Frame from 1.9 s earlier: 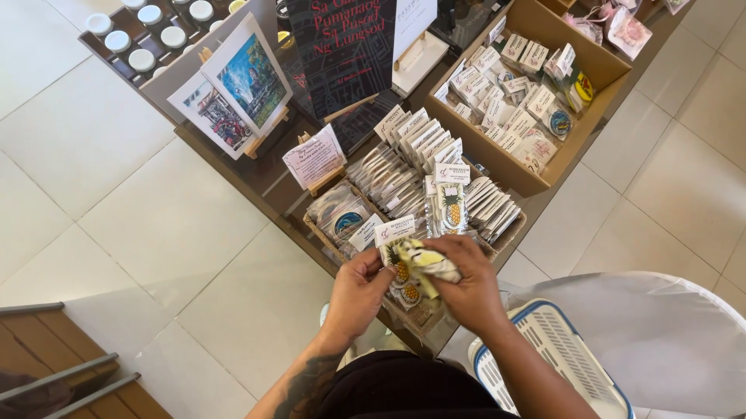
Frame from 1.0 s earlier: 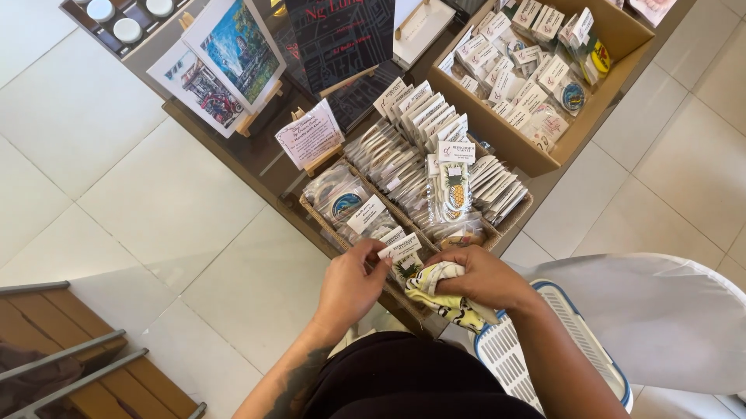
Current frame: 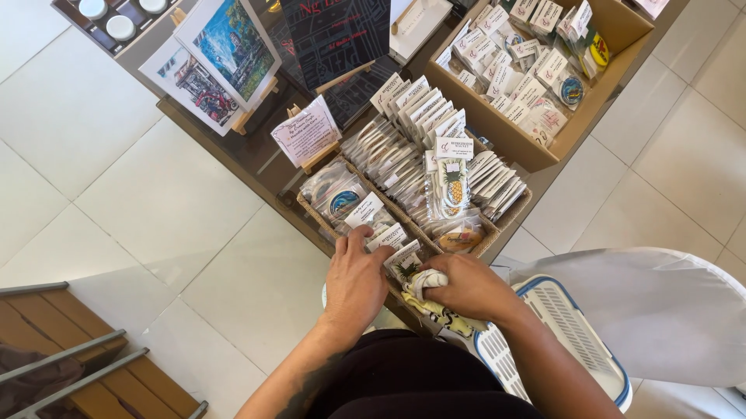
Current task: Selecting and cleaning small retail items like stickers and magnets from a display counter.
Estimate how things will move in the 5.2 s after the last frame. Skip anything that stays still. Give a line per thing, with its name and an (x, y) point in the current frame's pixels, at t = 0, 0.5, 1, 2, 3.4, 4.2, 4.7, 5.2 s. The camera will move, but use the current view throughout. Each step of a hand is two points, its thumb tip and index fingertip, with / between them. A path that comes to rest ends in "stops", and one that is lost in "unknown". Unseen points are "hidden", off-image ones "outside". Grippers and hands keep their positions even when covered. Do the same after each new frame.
yellow and white patterned cloth: (431, 298) (429, 298) (430, 298) (471, 267) (443, 240) (450, 265) (442, 289) (438, 295)
pineapple sticker packet: (453, 176) (453, 176) (453, 176) (456, 175) (429, 200) (425, 222) (412, 255) (408, 260)
left hand: (376, 270)/(391, 251) (374, 254)/(376, 229) (367, 244)/(365, 217) (438, 186)/(421, 162) (418, 227)/(419, 210) (415, 246)/(415, 228) (381, 255)/(378, 235) (376, 256)/(375, 243)
right hand: (426, 296)/(422, 272) (427, 297)/(423, 271) (429, 297)/(424, 271) (469, 257)/(462, 237) (440, 250)/(443, 211) (451, 262)/(437, 235) (444, 291)/(427, 267) (434, 296)/(423, 275)

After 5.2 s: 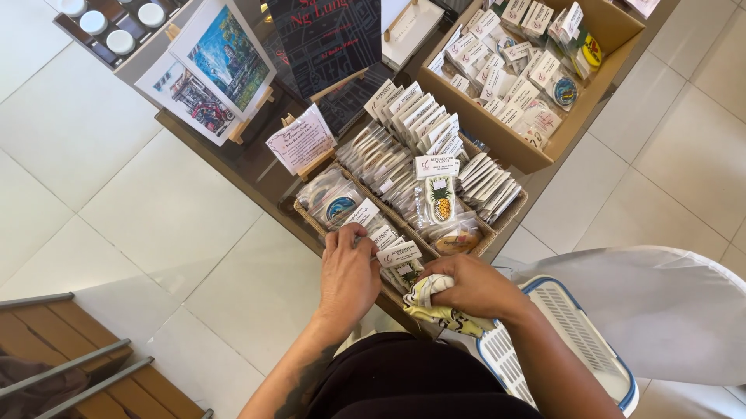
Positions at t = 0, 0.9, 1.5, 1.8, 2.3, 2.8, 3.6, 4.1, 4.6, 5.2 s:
yellow and white patterned cloth: (436, 303) (432, 300) (430, 299) (430, 299) (429, 299) (429, 300) (429, 301) (444, 297) (479, 249) (466, 234)
left hand: (374, 265)/(372, 252) (372, 269)/(383, 252) (378, 258)/(375, 250) (378, 258)/(373, 253) (373, 251)/(363, 240) (381, 249)/(376, 245) (375, 242)/(363, 206) (379, 241)/(367, 202) (425, 201)/(413, 194) (409, 200)/(407, 199)
right hand: (433, 303)/(421, 282) (439, 300)/(424, 277) (438, 299)/(422, 276) (437, 301)/(422, 276) (437, 300)/(423, 275) (436, 299)/(424, 273) (436, 298)/(420, 265) (445, 297)/(425, 263) (477, 237)/(475, 217) (474, 226)/(475, 207)

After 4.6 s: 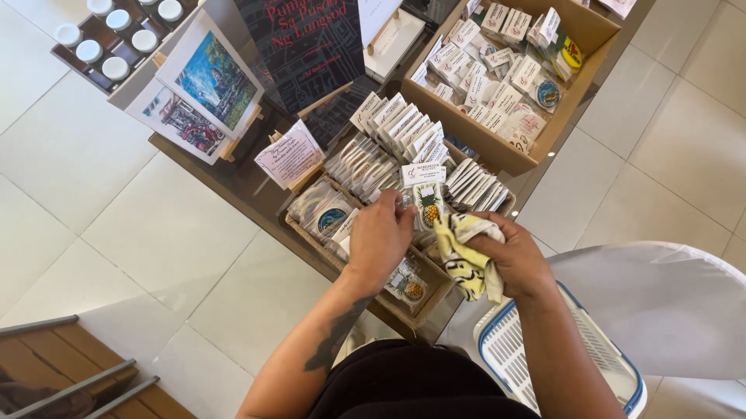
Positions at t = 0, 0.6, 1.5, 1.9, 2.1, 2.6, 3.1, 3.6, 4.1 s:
yellow and white patterned cloth: (469, 253) (456, 238) (447, 234) (441, 269) (444, 289) (435, 310) (443, 320) (453, 245) (448, 233)
pineapple sticker packet: (427, 199) (417, 200) (396, 217) (407, 229) (403, 253) (403, 275) (408, 275) stops
left hand: (412, 207)/(399, 201) (396, 208)/(394, 206) (382, 232)/(391, 217) (395, 247)/(398, 231) (388, 258)/(382, 231) (387, 275)/(385, 259) (384, 269)/(386, 257) (410, 200)/(393, 175) (408, 193)/(403, 179)
right hand: (466, 240)/(464, 220) (462, 230)/(463, 211) (448, 228)/(454, 201) (441, 262)/(426, 235) (442, 282)/(422, 257) (430, 306)/(418, 278) (434, 312)/(428, 288) (451, 236)/(448, 220) (447, 231)/(452, 207)

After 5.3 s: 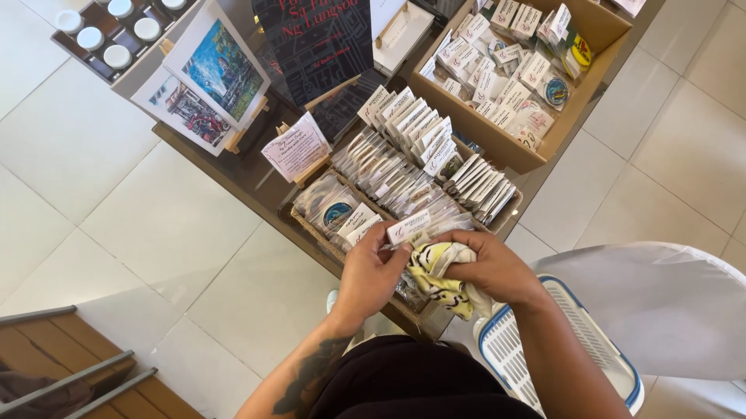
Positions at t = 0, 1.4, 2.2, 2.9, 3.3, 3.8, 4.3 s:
yellow and white patterned cloth: (443, 275) (437, 251) (438, 234) (469, 231) (496, 225) (513, 196) (505, 199)
pineapple sticker packet: (414, 239) (412, 247) (414, 272) stops
left hand: (408, 244)/(404, 227) (424, 253)/(411, 219) (361, 233)/(355, 214) (365, 238)/(359, 218) (360, 247)/(351, 224) (352, 254)/(314, 240) (349, 267)/(328, 241)
right hand: (443, 272)/(430, 247) (436, 249)/(435, 221) (431, 251)/(432, 215) (461, 254)/(463, 215) (493, 229)/(498, 199) (507, 197)/(517, 176) (501, 198)/(506, 181)

